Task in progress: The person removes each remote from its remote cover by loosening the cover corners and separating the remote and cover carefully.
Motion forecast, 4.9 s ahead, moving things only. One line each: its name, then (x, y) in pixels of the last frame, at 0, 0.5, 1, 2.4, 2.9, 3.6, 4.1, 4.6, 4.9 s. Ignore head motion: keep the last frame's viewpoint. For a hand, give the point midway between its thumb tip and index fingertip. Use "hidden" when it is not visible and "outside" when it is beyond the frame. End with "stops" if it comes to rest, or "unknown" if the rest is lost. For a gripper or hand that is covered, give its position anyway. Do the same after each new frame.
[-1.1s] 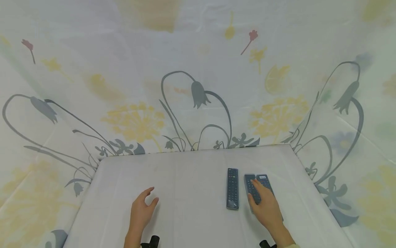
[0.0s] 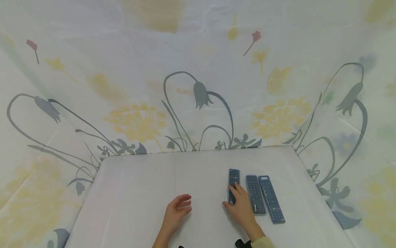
black remote control: (234, 186) (234, 186) (231, 189) (213, 200) (210, 197) (209, 196) (208, 197) (206, 198) (207, 200)
translucent bluish remote cover: (234, 186) (234, 186) (231, 189) (212, 198) (209, 197) (208, 196) (207, 197) (206, 198) (206, 200)
left hand: (193, 200) (200, 202) (203, 200) (212, 199) (211, 198) (209, 196) (209, 196) (207, 192) (209, 192)
right hand: (228, 194) (231, 194) (235, 190) (225, 189) (224, 188) (215, 192) (213, 193) stops

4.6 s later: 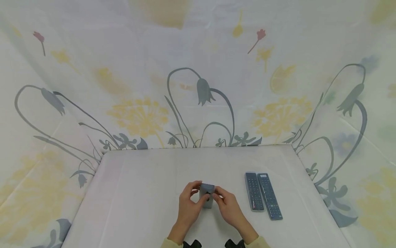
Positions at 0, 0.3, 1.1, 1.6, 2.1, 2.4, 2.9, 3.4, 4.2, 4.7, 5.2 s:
translucent bluish remote cover: (206, 194) (207, 195) (205, 195) (205, 195) (207, 197) (207, 200) stops
right hand: (212, 190) (212, 190) (212, 188) (212, 185) (211, 184) (211, 183) (212, 183) (214, 183) stops

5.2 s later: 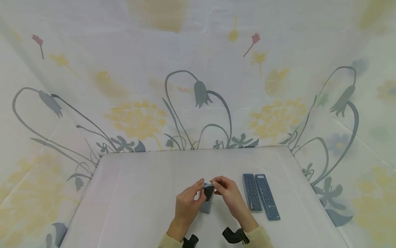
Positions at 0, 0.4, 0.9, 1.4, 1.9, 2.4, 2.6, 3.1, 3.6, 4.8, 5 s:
right hand: (212, 182) (209, 186) (208, 185) (207, 187) (209, 187) (212, 189) (213, 188) stops

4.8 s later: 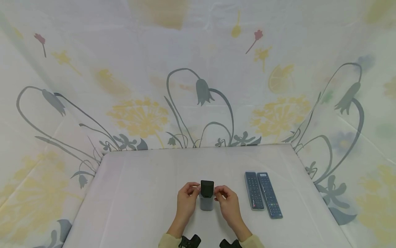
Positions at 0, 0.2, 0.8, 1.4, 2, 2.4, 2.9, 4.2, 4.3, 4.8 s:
left hand: (202, 185) (202, 186) (201, 187) (202, 188) (202, 190) (202, 193) (202, 194) stops
right hand: (217, 191) (216, 189) (215, 189) (216, 190) (216, 193) (216, 195) (216, 197) stops

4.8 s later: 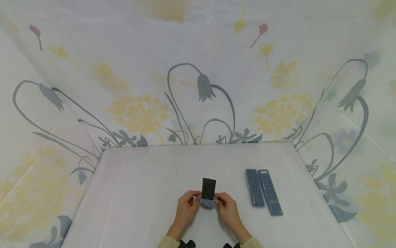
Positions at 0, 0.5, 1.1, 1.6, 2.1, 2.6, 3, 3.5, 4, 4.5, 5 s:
black remote control: (208, 192) (208, 192) (208, 192) (209, 191) (208, 192) (209, 193) (209, 193) (206, 188) (211, 187) (214, 186) (219, 188)
translucent bluish remote cover: (207, 203) (207, 204) (207, 203) (207, 203) (207, 204) (208, 204) (208, 204) (207, 202) (206, 201) (205, 192) (204, 188)
right hand: (216, 196) (216, 197) (216, 198) (215, 198) (216, 199) (217, 200) (217, 198) (213, 192) (214, 187) (215, 185) (216, 184)

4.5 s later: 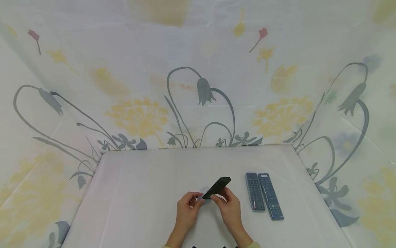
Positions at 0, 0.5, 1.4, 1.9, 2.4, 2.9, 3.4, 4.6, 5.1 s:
black remote control: (214, 189) (219, 191) (217, 194) (218, 192) (219, 192) (219, 191) (220, 192) stops
translucent bluish remote cover: (205, 196) (204, 191) (201, 193) (200, 192) (198, 192) (197, 192) (195, 193) (193, 194) (186, 194)
left hand: (206, 196) (204, 194) (200, 190) (199, 190) (195, 190) (191, 190) (188, 190) (186, 191) (179, 191)
right hand: (215, 189) (216, 188) (217, 189) (222, 187) (223, 187) (226, 186) (228, 186) (228, 187) (231, 186)

